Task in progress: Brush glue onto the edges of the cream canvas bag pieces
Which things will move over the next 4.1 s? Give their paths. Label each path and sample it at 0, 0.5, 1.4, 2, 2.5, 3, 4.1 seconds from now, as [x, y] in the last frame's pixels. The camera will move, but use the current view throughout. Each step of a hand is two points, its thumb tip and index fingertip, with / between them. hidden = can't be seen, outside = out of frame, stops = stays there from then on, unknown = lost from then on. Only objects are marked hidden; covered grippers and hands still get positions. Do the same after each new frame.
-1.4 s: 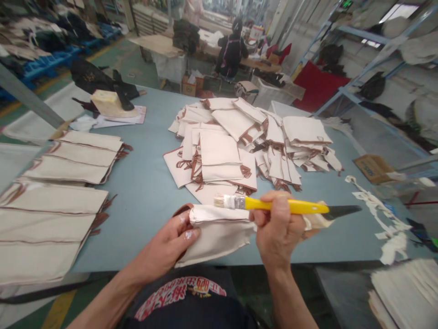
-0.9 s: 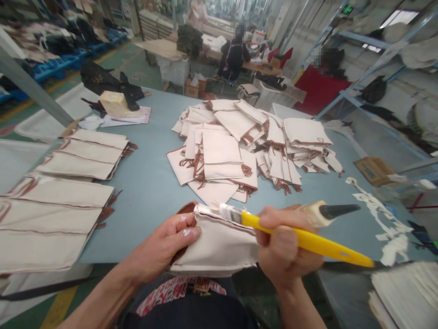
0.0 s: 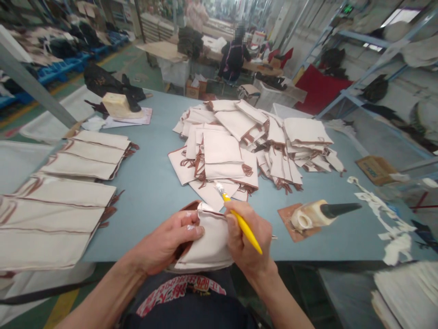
yellow-handled glue brush: [238, 218] [252, 187] [230, 244] [241, 211] [240, 217] [230, 199] [251, 256]
cream canvas bag with brown trim: [207, 239] [217, 216] [213, 216] [211, 223] [208, 226] [204, 225] [196, 233]
left hand: [215, 231]/[206, 236] [208, 233]/[217, 236] [209, 228]/[217, 236] [216, 221]/[224, 218] [210, 216]/[216, 216] [211, 216]/[218, 216] [200, 240]/[205, 247]
right hand: [233, 210]/[225, 202] [250, 184]/[241, 182] [230, 244]/[219, 249] [227, 202]/[219, 212] [227, 208]/[219, 216] [228, 200]/[220, 197] [234, 250]/[221, 255]

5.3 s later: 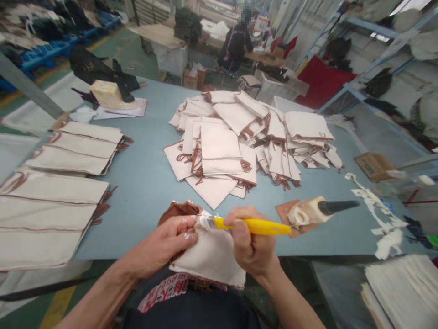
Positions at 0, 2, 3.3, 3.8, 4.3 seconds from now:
yellow-handled glue brush: [245, 225] [242, 245] [246, 228] [247, 245] [266, 248]
cream canvas bag with brown trim: [205, 249] [197, 236] [211, 238] [201, 231] [194, 231]
left hand: [208, 232]/[208, 240] [190, 241]/[195, 254] [197, 235]/[207, 225] [192, 242]/[207, 230] [182, 246]/[187, 262]
right hand: [236, 217]/[227, 222] [233, 243]/[218, 245] [236, 222]/[224, 222] [232, 236]/[223, 241] [260, 237]/[244, 242]

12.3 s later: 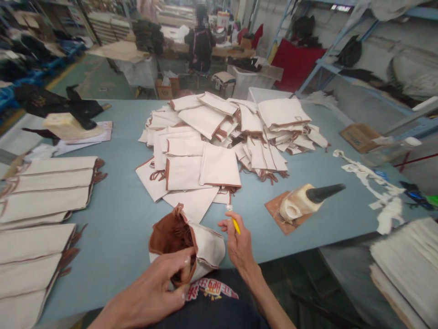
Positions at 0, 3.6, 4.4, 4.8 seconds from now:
yellow-handled glue brush: [235, 222] [305, 217] [311, 225] [316, 237]
cream canvas bag with brown trim: [190, 245] [200, 229] [197, 233] [203, 235]
left hand: [180, 289]/[179, 288] [215, 237]/[215, 231] [201, 242]/[203, 235] [202, 243]/[202, 248]
right hand: [230, 221]/[225, 216] [302, 216]/[298, 212] [312, 220]/[305, 219] [322, 231]/[314, 231]

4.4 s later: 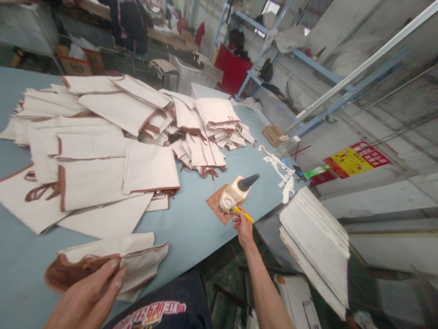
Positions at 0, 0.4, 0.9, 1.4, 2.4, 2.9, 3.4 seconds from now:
yellow-handled glue brush: [242, 214] [245, 223] [163, 246] [112, 286] [152, 230] [154, 229] [146, 237]
cream canvas bag with brown trim: [113, 265] [111, 271] [60, 309] [23, 321] [0, 265] [19, 239] outside
left hand: [117, 277]/[123, 265] [106, 285]/[111, 288] outside outside outside outside outside
right hand: [241, 210]/[238, 209] [248, 217]/[244, 218] [171, 223]/[170, 235] [122, 254]/[122, 271] [154, 213]/[162, 220] [155, 213]/[161, 221] [146, 222]/[152, 228]

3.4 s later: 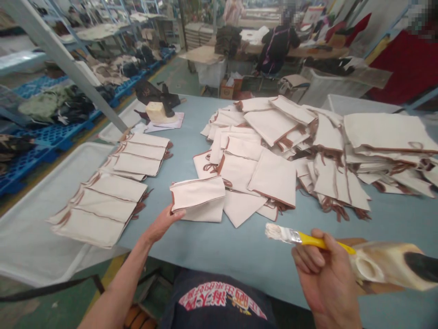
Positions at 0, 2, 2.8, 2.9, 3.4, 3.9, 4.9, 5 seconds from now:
yellow-handled glue brush: [309, 240] [362, 291] [335, 310] [363, 307] outside outside [379, 280] [364, 272]
cream canvas bag with brown trim: [198, 198] [256, 270] [270, 302] [266, 294] [265, 282] [264, 272] [247, 221] [246, 219]
left hand: [188, 210]/[189, 206] [235, 255]/[241, 244] [241, 274]/[241, 267] [242, 275]/[240, 268] [247, 266]/[244, 259] [251, 258]/[243, 259] [235, 239]/[243, 259] [231, 237]/[245, 255]
right hand: [320, 228]/[313, 235] [424, 287]/[345, 275] [377, 317]/[317, 290] [390, 319]/[329, 291] outside/[317, 311] [347, 327]/[318, 305] [391, 265]/[347, 266] [371, 257]/[331, 262]

